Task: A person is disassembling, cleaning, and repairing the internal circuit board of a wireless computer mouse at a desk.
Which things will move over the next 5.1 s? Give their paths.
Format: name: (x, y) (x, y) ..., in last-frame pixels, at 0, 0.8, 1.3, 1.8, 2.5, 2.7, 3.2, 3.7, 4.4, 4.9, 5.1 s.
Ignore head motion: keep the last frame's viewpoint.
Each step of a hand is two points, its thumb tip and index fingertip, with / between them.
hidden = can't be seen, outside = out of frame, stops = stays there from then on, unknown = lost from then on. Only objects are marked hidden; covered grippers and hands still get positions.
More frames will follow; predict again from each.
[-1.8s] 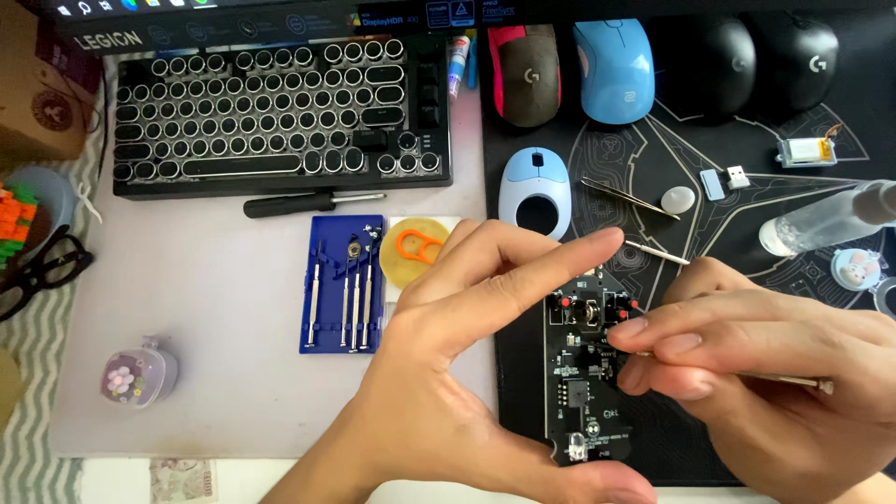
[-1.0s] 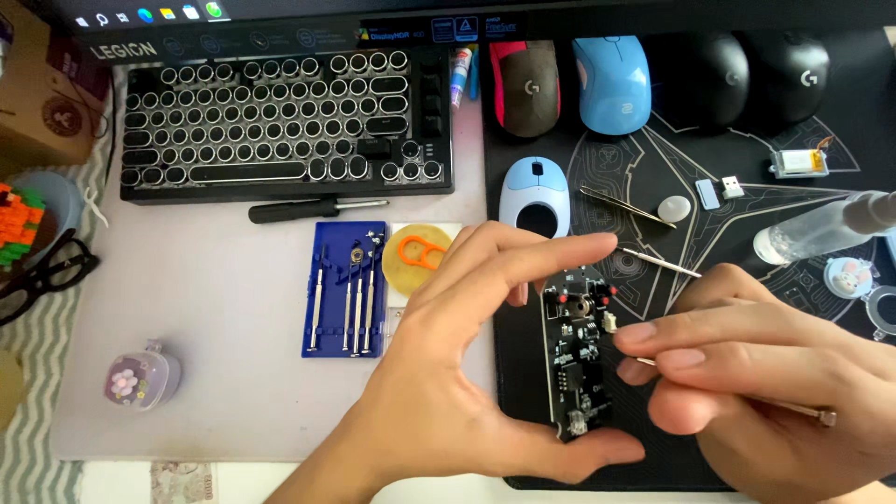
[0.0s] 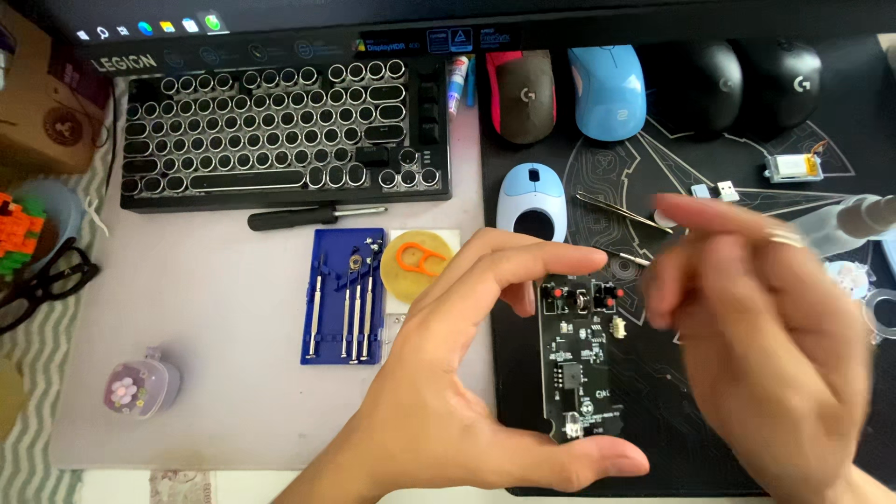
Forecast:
black mouse circuit board: (582, 357) (579, 310) (571, 304) (575, 284) (555, 272) (552, 275) (563, 272) (572, 290) (577, 307) (574, 318) (573, 319)
silver precision screwdriver: (774, 241) (725, 322) (713, 308) (717, 272) (679, 234) (675, 229) (677, 235) (719, 259) (709, 277) (693, 280) (688, 278)
left hand: (629, 459)/(595, 264) (552, 325)/(546, 290) (526, 303)/(541, 275) (590, 379)/(559, 210) (582, 362)/(534, 196) (576, 362)/(534, 196) (578, 371)/(553, 206) (590, 391)/(558, 211) (612, 423)/(562, 218) (618, 433)/(553, 234) (619, 434)/(553, 235)
right hand: (735, 252)/(670, 226) (617, 311)/(614, 324) (608, 296)/(606, 327) (625, 265)/(620, 302) (639, 254)/(596, 238) (639, 257)/(599, 240) (623, 260)/(599, 262) (649, 270)/(620, 276) (635, 285)/(616, 309) (623, 288)/(610, 317) (619, 288)/(606, 318)

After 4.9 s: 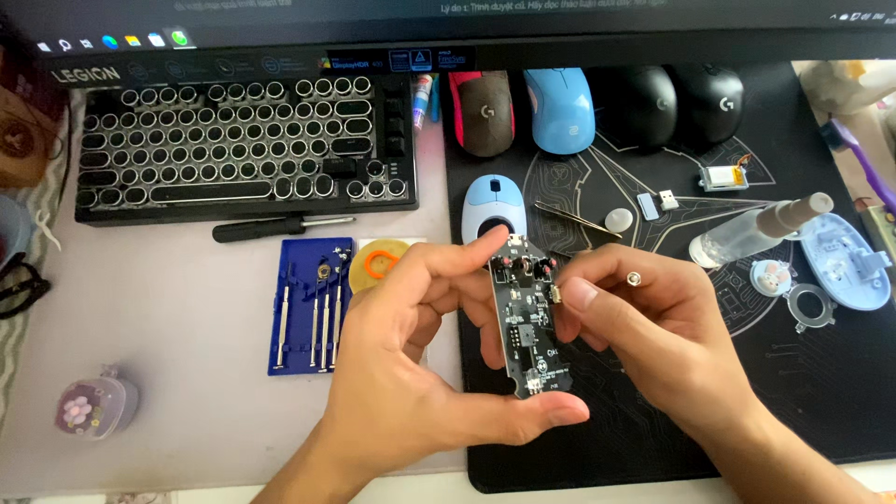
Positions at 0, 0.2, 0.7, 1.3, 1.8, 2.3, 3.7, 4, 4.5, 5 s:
black mouse circuit board: (528, 316) (528, 317) (531, 316) (530, 311) (520, 318) (498, 310) (508, 340) (497, 325) stops
silver precision screwdriver: (633, 279) (628, 277) (629, 274) (638, 259) (598, 265) hidden (619, 328) (633, 333) stops
left hand: (567, 417)/(506, 238) (568, 418)/(505, 239) (566, 409)/(509, 244) (557, 395)/(536, 231) (547, 389)/(542, 257) (519, 383)/(518, 247) (550, 398)/(499, 283) (534, 410)/(499, 284) (511, 392)/(492, 296) (498, 362)/(483, 275)
right hand: (572, 288)/(563, 315) (569, 288)/(559, 316) (572, 283)/(560, 315) (556, 309)/(557, 300) (544, 316)/(552, 320) (548, 309)/(516, 301) (618, 322)/(612, 311) (650, 321)/(648, 314) (573, 365)/(567, 345) (648, 234)/(629, 218)

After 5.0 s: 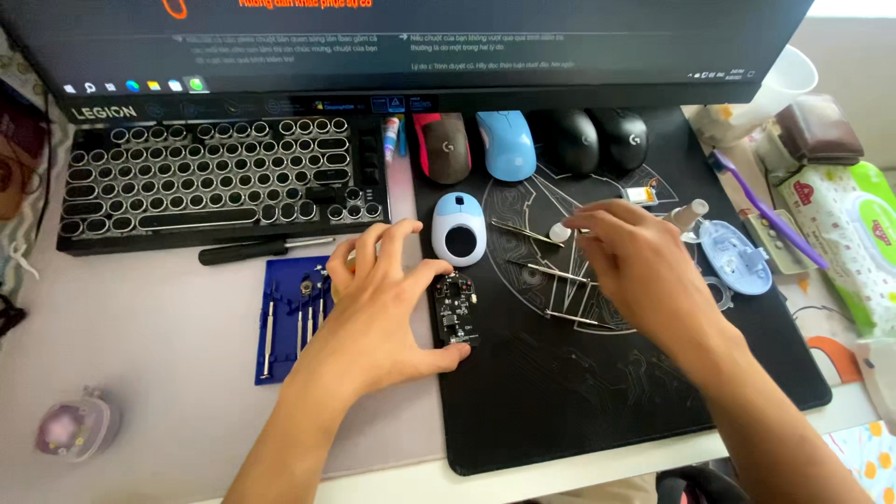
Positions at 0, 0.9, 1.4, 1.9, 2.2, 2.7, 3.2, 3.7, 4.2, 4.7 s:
white scroll wheel: (560, 232) (494, 278) (480, 284) (487, 290) (498, 284) (497, 276) (470, 284) (433, 307) (429, 333) (434, 333)
clear spray bottle: (683, 218) (683, 218) (683, 218) (683, 218) (683, 218) (683, 218) (683, 218) (615, 318) (493, 386) (516, 380)
left hand: (466, 357)/(448, 283) (500, 300)/(490, 259) (496, 293)/(486, 266) (492, 308)/(482, 291) (489, 289)/(496, 283) (494, 289)/(493, 277) (489, 296)/(486, 272) (440, 258)/(473, 258) (415, 253)/(484, 259) (430, 259)/(480, 274)
right hand: (579, 240)/(563, 229) (510, 262)/(494, 273) (505, 273)/(496, 277) (507, 293)/(500, 287) (510, 285)/(504, 281) (509, 274)/(500, 276) (689, 209)/(788, 184) (593, 331)/(616, 253) (463, 399)/(456, 341) (482, 390)/(486, 332)

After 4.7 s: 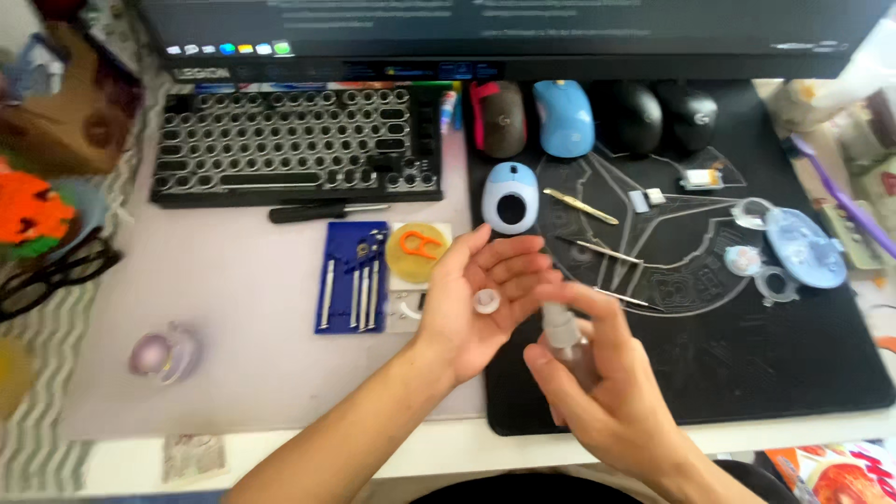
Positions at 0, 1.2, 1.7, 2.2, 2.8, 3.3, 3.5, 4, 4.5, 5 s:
white scroll wheel: (486, 301) (549, 263) (556, 266) (568, 280) (557, 264) (559, 272) (559, 269) (550, 271) (542, 274) (536, 267)
clear spray bottle: (570, 347) (707, 215) stops
purple toothbrush: (840, 197) (879, 143) (632, 325) (621, 300) (626, 309) (631, 315) (627, 325) (626, 311) (621, 294) (596, 294)
left hand: (488, 230)/(535, 247) (538, 248)/(567, 247) (560, 283)/(568, 243) (575, 299)/(580, 265) (567, 287)/(574, 244) (563, 294)/(567, 256) (569, 296)/(580, 250) (562, 295)/(575, 246) (557, 302)/(550, 274) (551, 291)/(542, 262)
right hand: (534, 356)/(541, 300) (869, 175)/(867, 179) (628, 346)/(632, 343) (615, 321)/(616, 326) (614, 324)/(619, 332) (612, 326)/(620, 332) (616, 334)/(630, 341) (620, 317)/(624, 323) (615, 307)/(615, 306) (603, 302)/(604, 311)

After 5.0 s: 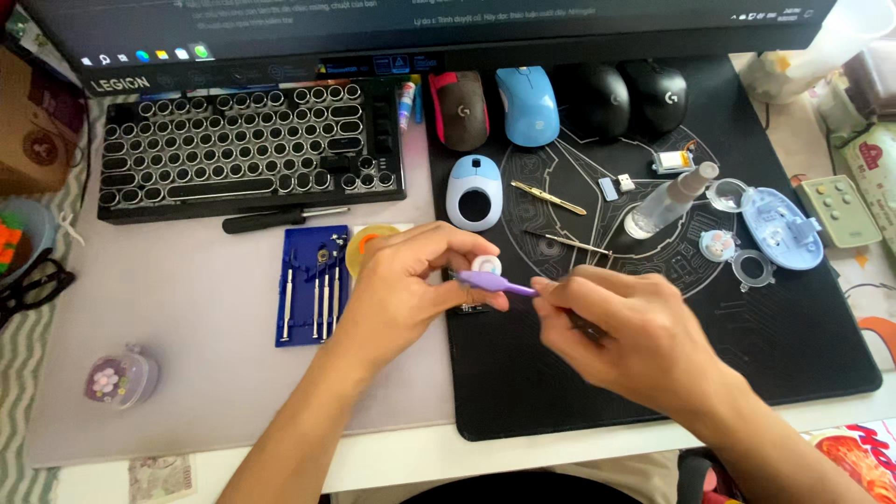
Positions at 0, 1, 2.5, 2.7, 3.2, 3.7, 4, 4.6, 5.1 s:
black mouse circuit board: (472, 297) (472, 297) (472, 297) (472, 297) (472, 297) (466, 275) stops
white scroll wheel: (486, 266) (471, 263) (480, 244) (474, 240) (479, 226) (469, 248) stops
purple toothbrush: (547, 293) (557, 233) (552, 318) stops
left hand: (503, 291)/(493, 260) (486, 275)/(486, 257) (475, 272)/(470, 241) (475, 274)/(465, 240) (455, 254)/(452, 235) (459, 266)/(459, 247) (457, 260)/(458, 252) (459, 256)/(458, 252) (464, 256)/(460, 247)
right hand: (557, 299)/(559, 309) (528, 245)/(531, 242) (523, 272)/(526, 258) (486, 251)/(492, 239) (495, 228)/(492, 222) (482, 248)/(477, 246) (483, 249)/(478, 249) (479, 253)/(479, 251) (485, 248)/(482, 245)

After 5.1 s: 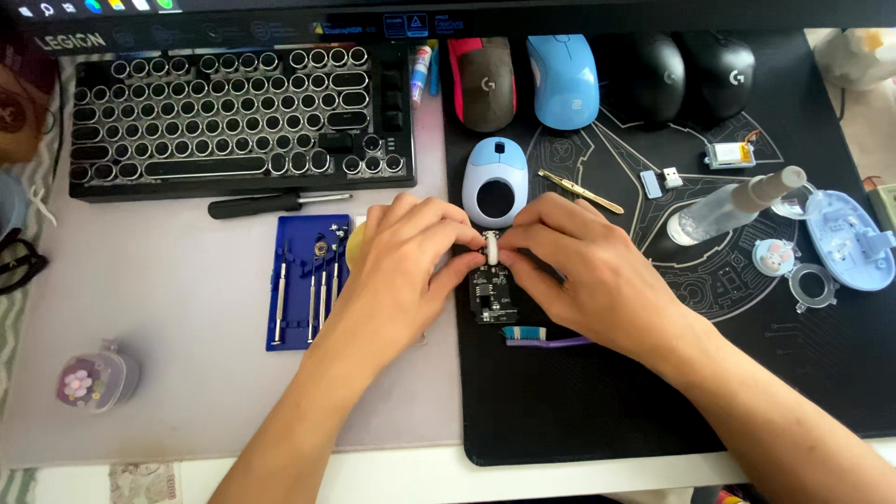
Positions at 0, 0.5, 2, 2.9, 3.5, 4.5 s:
black mouse circuit board: (491, 283) (486, 281) (487, 278) (487, 279) (378, 224) (336, 229)
white scroll wheel: (491, 249) (487, 251) (485, 250) (486, 250) (369, 188) (327, 193)
left hand: (482, 258)/(478, 248) (476, 261)/(478, 251) (474, 259)/(474, 250) (472, 259)/(469, 256) (353, 203)/(352, 196) (314, 210)/(315, 194)
right hand: (507, 251)/(504, 248) (524, 251)/(501, 247) (545, 256)/(489, 241) (542, 233)/(497, 217) (571, 206)/(533, 198) (501, 240)/(487, 219)

